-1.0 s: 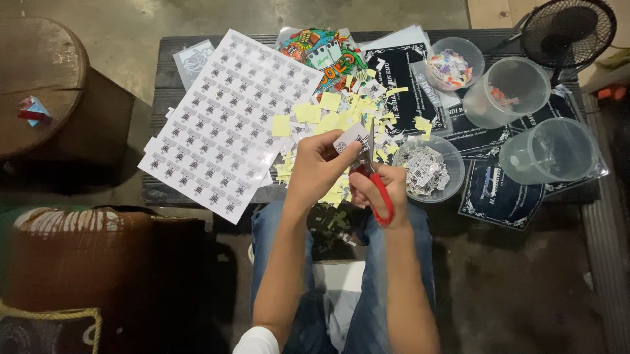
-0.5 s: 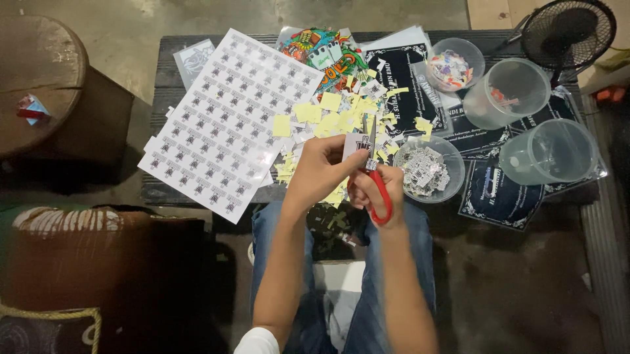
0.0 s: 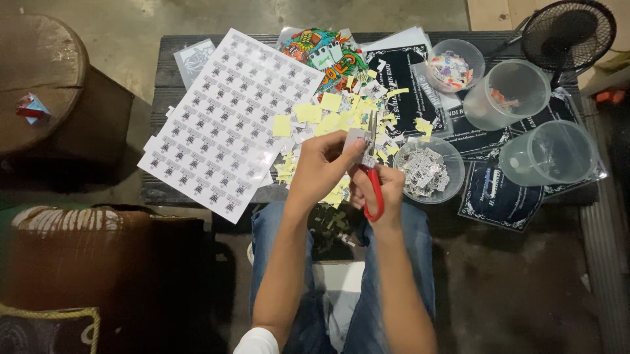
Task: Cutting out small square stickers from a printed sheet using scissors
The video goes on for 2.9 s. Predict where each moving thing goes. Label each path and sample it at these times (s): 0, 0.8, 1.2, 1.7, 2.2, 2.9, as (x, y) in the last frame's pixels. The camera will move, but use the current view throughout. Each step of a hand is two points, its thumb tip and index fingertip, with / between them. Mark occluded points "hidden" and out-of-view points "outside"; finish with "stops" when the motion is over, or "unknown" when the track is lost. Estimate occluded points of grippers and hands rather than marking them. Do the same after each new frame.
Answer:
left hand: (358, 143)/(362, 149) (359, 141)/(355, 127) stops
right hand: (352, 169)/(361, 190) (354, 176)/(357, 166) stops

